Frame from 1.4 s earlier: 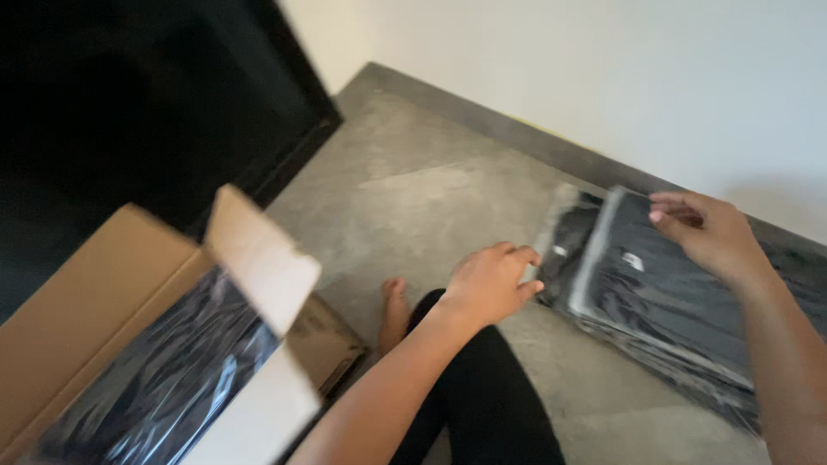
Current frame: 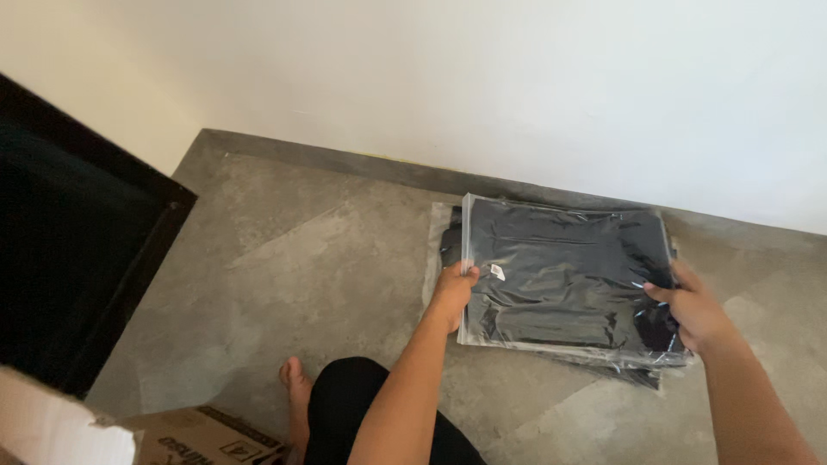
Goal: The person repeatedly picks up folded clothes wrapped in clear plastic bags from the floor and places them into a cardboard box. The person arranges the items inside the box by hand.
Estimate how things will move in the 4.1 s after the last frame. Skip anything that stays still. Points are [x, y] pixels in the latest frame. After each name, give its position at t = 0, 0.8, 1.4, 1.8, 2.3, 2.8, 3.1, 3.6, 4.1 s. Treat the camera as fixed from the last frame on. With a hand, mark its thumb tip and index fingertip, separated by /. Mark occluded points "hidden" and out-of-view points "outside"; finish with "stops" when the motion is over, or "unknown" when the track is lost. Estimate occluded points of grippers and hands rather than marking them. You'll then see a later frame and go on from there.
black folded garment in clear plastic bag: [569, 275] [496, 253] [307, 266] [4, 449] outside outside outside outside outside
left hand: [474, 266]/[474, 262] [392, 269]/[390, 227] [156, 339]/[139, 248] outside outside outside outside outside outside
right hand: [645, 287]/[647, 259] [581, 251]/[583, 214] [441, 212]/[433, 174] [283, 228]/[250, 174] outside outside outside outside outside

